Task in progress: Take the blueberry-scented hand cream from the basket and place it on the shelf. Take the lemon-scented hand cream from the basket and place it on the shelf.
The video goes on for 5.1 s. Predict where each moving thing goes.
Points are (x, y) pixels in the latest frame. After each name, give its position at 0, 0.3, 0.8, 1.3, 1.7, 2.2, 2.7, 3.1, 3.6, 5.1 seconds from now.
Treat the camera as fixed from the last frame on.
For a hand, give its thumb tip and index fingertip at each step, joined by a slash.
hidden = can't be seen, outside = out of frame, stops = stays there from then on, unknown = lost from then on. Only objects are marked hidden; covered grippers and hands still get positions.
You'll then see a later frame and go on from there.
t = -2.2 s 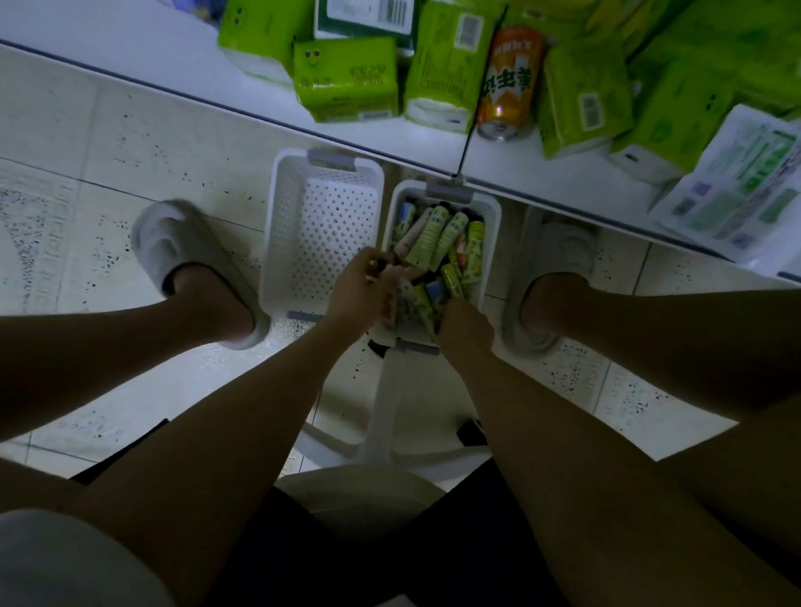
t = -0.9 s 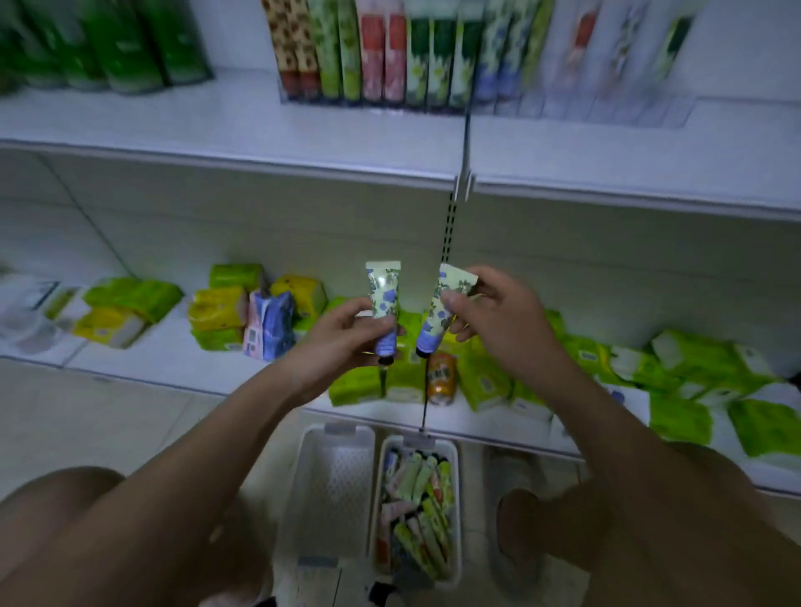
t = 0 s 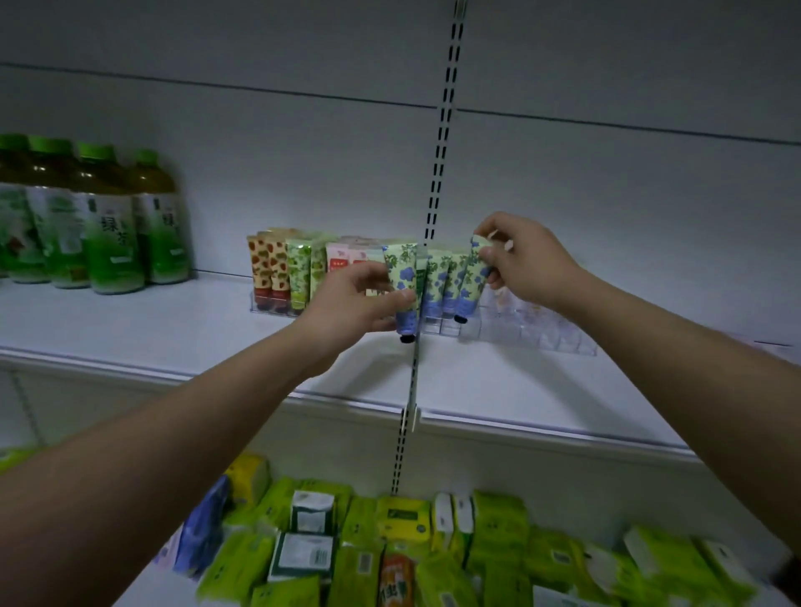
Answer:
blueberry hand cream tube: (404, 290) (417, 296) (417, 293) (423, 278) (432, 274) (436, 293) stops
blueberry hand cream tube: (473, 279) (462, 265) (454, 287) stops
left hand: (410, 296)/(397, 276) (423, 300)/(405, 251) (423, 298)/(409, 245) (441, 282)/(432, 232) (443, 260)/(434, 229) (439, 273)/(454, 249) (423, 294)/(436, 242) (435, 324)/(432, 296) outside outside
right hand: (485, 243)/(477, 241) (469, 234)/(460, 231) (457, 261)/(448, 260) (458, 313)/(460, 315) (458, 359)/(454, 344) (460, 359)/(456, 343) (460, 361)/(456, 347) (478, 356)/(469, 367) (383, 606)/outside outside

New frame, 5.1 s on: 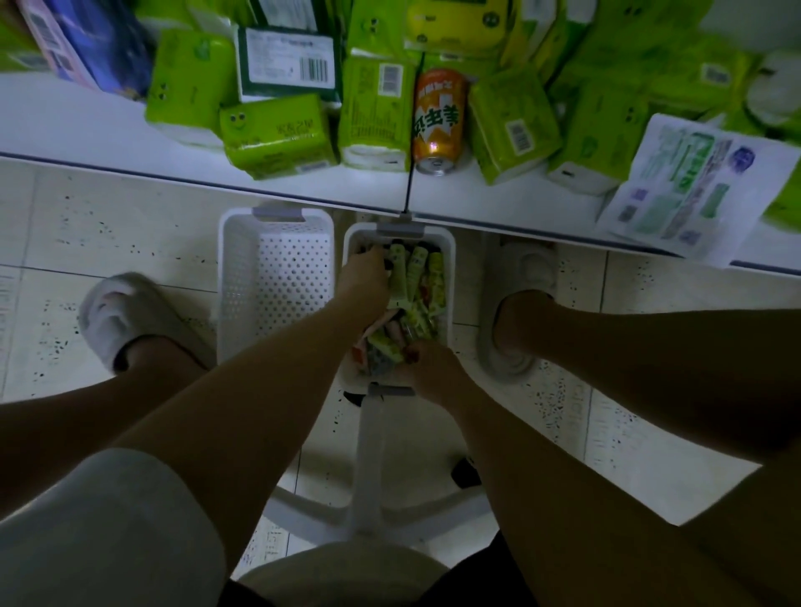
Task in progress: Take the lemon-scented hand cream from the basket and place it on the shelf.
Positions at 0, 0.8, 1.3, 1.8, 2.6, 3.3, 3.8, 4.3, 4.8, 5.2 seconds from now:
blueberry hand cream tube: hidden (334, 244) outside hidden hidden hidden hidden hidden hidden hidden
lemon hand cream tube: (387, 347) (408, 308) (465, 101) hidden hidden hidden hidden hidden hidden hidden
left hand: (379, 269)/(379, 262) (292, 215)/(290, 246) (177, 45)/outside unknown
right hand: (398, 361)/(411, 366) (412, 332)/(409, 312) (502, 40)/outside unknown

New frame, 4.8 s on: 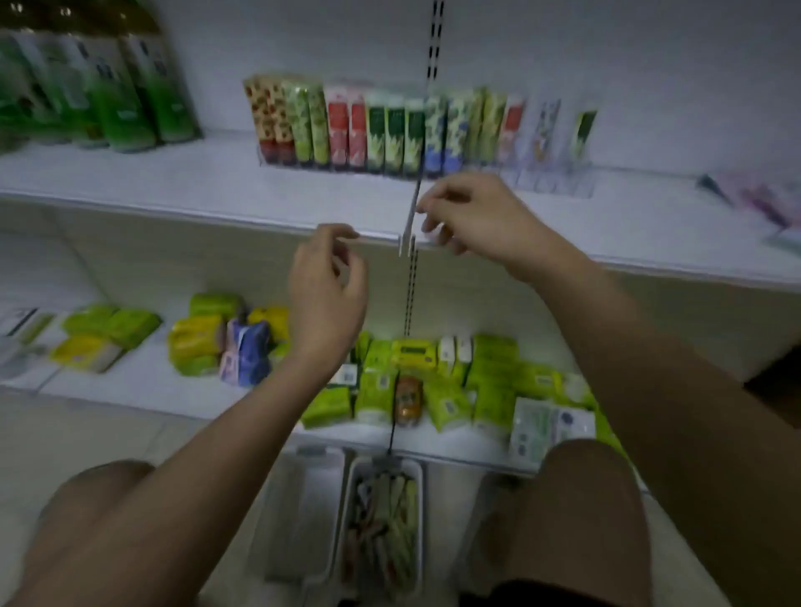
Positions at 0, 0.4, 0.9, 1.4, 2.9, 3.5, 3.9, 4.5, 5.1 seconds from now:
lemon hand cream tube: hidden hidden hidden (372, 492) (471, 129) (477, 73) (478, 70) (481, 99) (474, 137)
lemon hand cream tube: hidden hidden hidden (401, 500) (522, 154) (497, 113) (489, 140) (499, 128) (499, 128)
left hand: (352, 253)/(356, 237) (342, 487)/(343, 488) (382, 514)/(371, 503) (377, 497)/(371, 514) (463, 97)/(469, 97) (473, 40)/(478, 31) (475, 38)/(482, 32) (479, 51)/(484, 52) (474, 92)/(477, 92)
right hand: (430, 199)/(421, 211) (389, 477)/(393, 487) (393, 550)/(396, 564) (400, 505)/(411, 519) (548, 111)/(540, 113) (505, 74)/(499, 77) (492, 106)/(486, 103) (467, 199)/(459, 194) (466, 205)/(459, 197)

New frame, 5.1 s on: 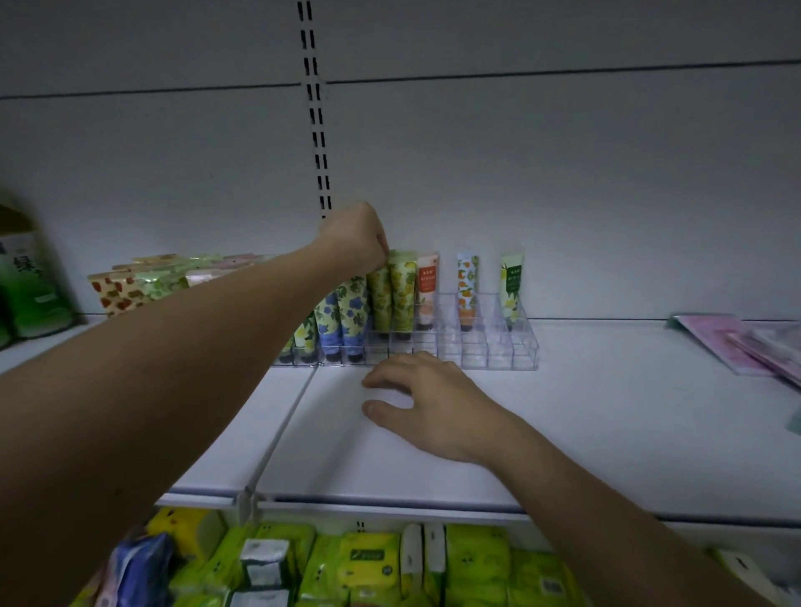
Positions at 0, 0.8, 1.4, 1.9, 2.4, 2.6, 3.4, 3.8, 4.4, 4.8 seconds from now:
left hand: (375, 250)/(381, 248) (266, 431)/(275, 401) outside outside outside outside outside outside outside (177, 566)/(190, 569)
right hand: (362, 400)/(362, 380) (346, 437)/(338, 453) outside outside outside outside outside outside outside (277, 583)/(277, 586)

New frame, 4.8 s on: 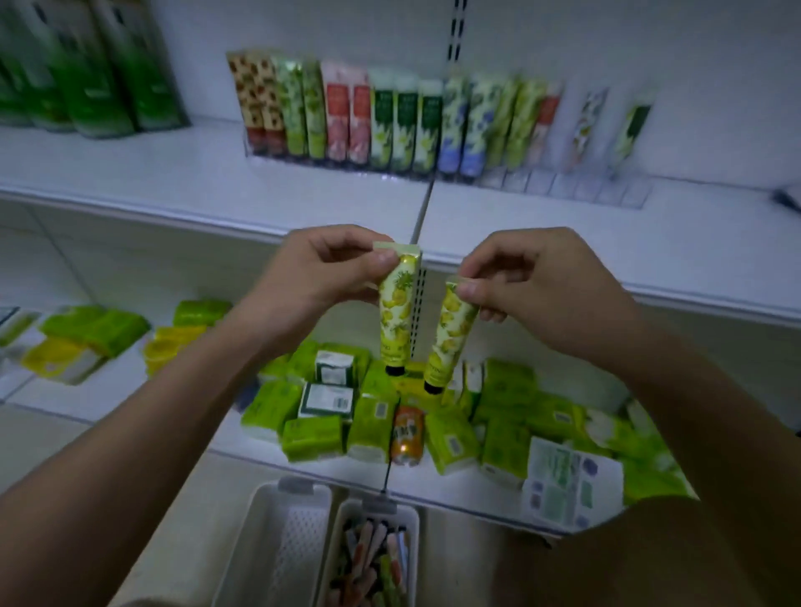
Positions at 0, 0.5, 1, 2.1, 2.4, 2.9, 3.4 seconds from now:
lemon hand cream tube: (398, 308) (466, 109) (490, 78) (500, 88) (497, 103) (492, 129) (499, 126)
lemon hand cream tube: (451, 335) (574, 106) (541, 94) (524, 127) stops
left hand: (392, 260)/(404, 261) (459, 15)/(463, 15) outside (529, 2)/(530, 3) (513, 19)/(526, 23) (514, 49)/(514, 64) (516, 24)/(516, 35)
right hand: (458, 289)/(461, 288) (611, 23)/(604, 22) (565, 24)/(554, 31) (514, 203)/(507, 179) (513, 204)/(507, 176) (513, 202)/(507, 178) (523, 200)/(515, 188)

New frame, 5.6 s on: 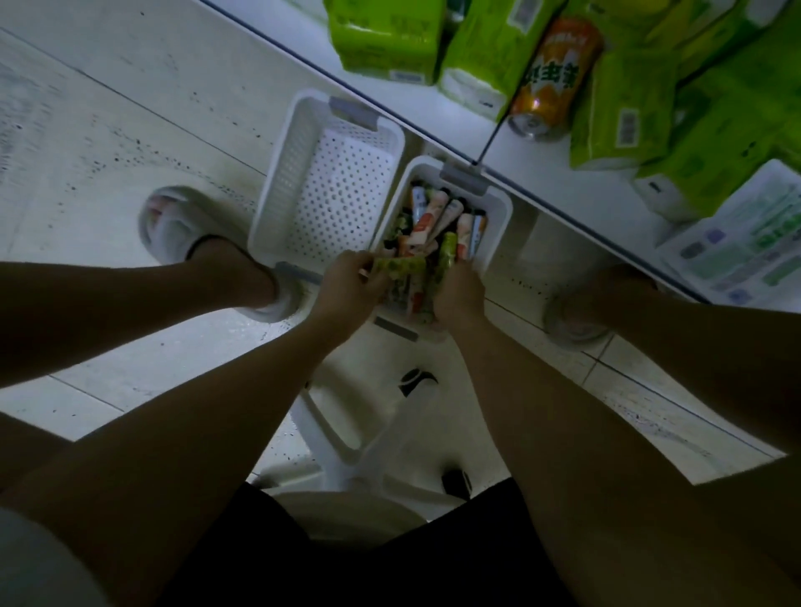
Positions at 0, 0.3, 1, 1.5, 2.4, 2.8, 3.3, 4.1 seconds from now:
lemon hand cream tube: (399, 265) (383, 245) (506, 57) hidden hidden hidden hidden hidden
lemon hand cream tube: (447, 253) (443, 252) (615, 205) hidden hidden hidden hidden hidden
left hand: (387, 269)/(387, 273) (365, 238)/(375, 250) outside/(518, 32) unknown
right hand: (454, 273)/(452, 269) (445, 276)/(445, 279) (671, 214)/(662, 218) unknown

